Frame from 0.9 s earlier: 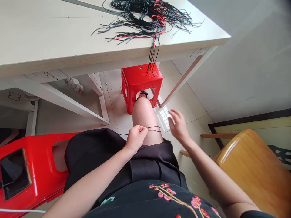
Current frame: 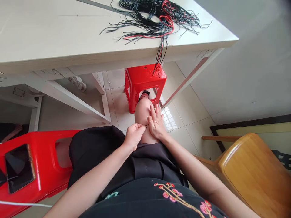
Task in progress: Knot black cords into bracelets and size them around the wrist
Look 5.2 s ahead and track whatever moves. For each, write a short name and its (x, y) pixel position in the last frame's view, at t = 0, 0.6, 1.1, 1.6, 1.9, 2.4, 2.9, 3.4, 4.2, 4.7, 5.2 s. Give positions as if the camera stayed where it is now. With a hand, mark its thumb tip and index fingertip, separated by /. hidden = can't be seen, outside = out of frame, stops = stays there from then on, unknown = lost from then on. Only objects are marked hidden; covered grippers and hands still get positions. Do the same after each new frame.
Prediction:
thin black cord: (147, 126) (142, 123) (137, 121) (134, 120) (133, 118) (133, 116) (133, 114) (133, 113) stops
left hand: (147, 127)/(144, 129) (139, 124)/(137, 125) (134, 122)/(131, 123) (131, 121)/(128, 122) (130, 120)/(126, 120) (130, 117)/(127, 118) (130, 115)/(126, 115) (130, 114)/(127, 115) (129, 113)/(126, 113) (130, 113)/(127, 113) (126, 112)/(128, 114)
right hand: (147, 117)/(150, 106) (141, 107)/(145, 97) (133, 104)/(139, 94) (127, 102)/(133, 91) (125, 100)/(131, 88) (126, 96)/(131, 83) (125, 93)/(132, 79) (125, 93)/(132, 78) (125, 90)/(132, 78) (126, 90)/(134, 77) (129, 90)/(135, 77)

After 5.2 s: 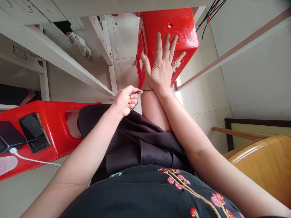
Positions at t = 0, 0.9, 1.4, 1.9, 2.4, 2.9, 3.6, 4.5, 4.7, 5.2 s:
left hand: (139, 90)/(140, 93) (137, 99)/(136, 95) (141, 97)/(138, 93) (139, 95)/(139, 91) (141, 98)/(142, 91) (141, 96)/(139, 92) (139, 92)/(138, 93) (141, 92)/(140, 92) (142, 99)/(139, 97) (140, 94)/(141, 98)
right hand: (146, 57)/(157, 34) (145, 55)/(161, 36) (146, 55)/(161, 36) (145, 56)/(162, 37) (147, 55)/(161, 37) stops

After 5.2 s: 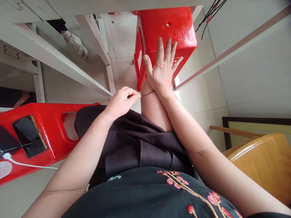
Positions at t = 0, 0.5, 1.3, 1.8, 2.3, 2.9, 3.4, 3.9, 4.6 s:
left hand: (140, 95)/(140, 99) (139, 102)/(140, 96) (139, 98)/(137, 97) (139, 95)/(139, 99) (138, 95)/(137, 95) (138, 93)/(138, 98) (136, 90)/(139, 91) (138, 93)/(135, 96) (138, 90)/(138, 99)
right hand: (145, 56)/(159, 39) (146, 56)/(158, 39) (146, 56)/(158, 40) (145, 56)/(158, 42) (145, 56)/(158, 43) (146, 56)/(158, 43) (146, 56)/(158, 44) (143, 57)/(155, 45) (144, 57)/(157, 47)

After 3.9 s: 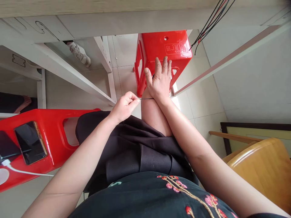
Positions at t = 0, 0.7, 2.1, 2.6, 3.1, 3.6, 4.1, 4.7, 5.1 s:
thin black cord: (145, 99) (144, 100) (152, 96) (154, 97) (156, 99) (152, 86) (138, 92) (120, 98) (121, 104)
left hand: (140, 100)/(136, 103) (139, 98)/(139, 106) (151, 98)/(153, 98) (152, 98)/(156, 99) (155, 100)/(154, 102) (152, 92)/(152, 93) (135, 92)/(136, 96) (118, 100)/(119, 107) (119, 105)/(117, 109)
right hand: (144, 69)/(155, 58) (145, 69)/(157, 59) (163, 68)/(166, 55) (170, 68)/(171, 56) (173, 67)/(165, 58) (154, 89)/(150, 89) (137, 93)/(139, 98) (122, 99)/(124, 99) (127, 102)/(138, 97)

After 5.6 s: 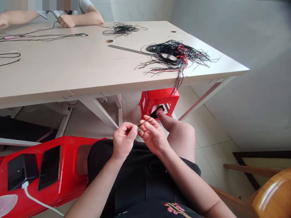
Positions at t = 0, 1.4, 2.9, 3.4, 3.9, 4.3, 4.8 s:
thin black cord: (139, 125) (139, 129) (135, 126) (134, 125) (134, 128) (136, 134) (135, 131)
left hand: (137, 127)/(137, 131) (136, 127)/(135, 132) (131, 125)/(129, 128) (126, 123)/(124, 125) (132, 126)/(130, 130) (136, 131)/(134, 135) (132, 129)/(131, 132)
right hand: (145, 124)/(147, 119) (140, 136)/(142, 133) (141, 128)/(141, 131) (149, 128)/(147, 126) (135, 131)/(139, 133) (136, 140)/(141, 140) (137, 135)/(141, 136)

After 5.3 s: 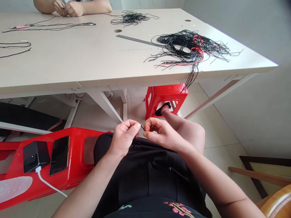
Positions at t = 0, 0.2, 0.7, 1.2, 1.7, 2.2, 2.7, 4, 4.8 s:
thin black cord: (142, 127) (141, 126) (139, 140) (146, 131) (153, 125) (160, 133) (160, 134) (158, 131) (163, 136)
left hand: (140, 125)/(139, 129) (138, 124)/(136, 128) (137, 132)/(135, 135) (140, 129)/(134, 135) (146, 123)/(139, 129) (158, 133)/(157, 138) (159, 135)/(158, 140) (151, 130)/(150, 136) (161, 132)/(160, 137)
right hand: (144, 135)/(148, 135) (142, 133)/(145, 132) (144, 144)/(147, 143) (153, 136)/(157, 136) (206, 121)/(205, 120) (160, 135)/(159, 136) (160, 135)/(163, 137) (163, 137)/(164, 136) (166, 141)/(164, 138)

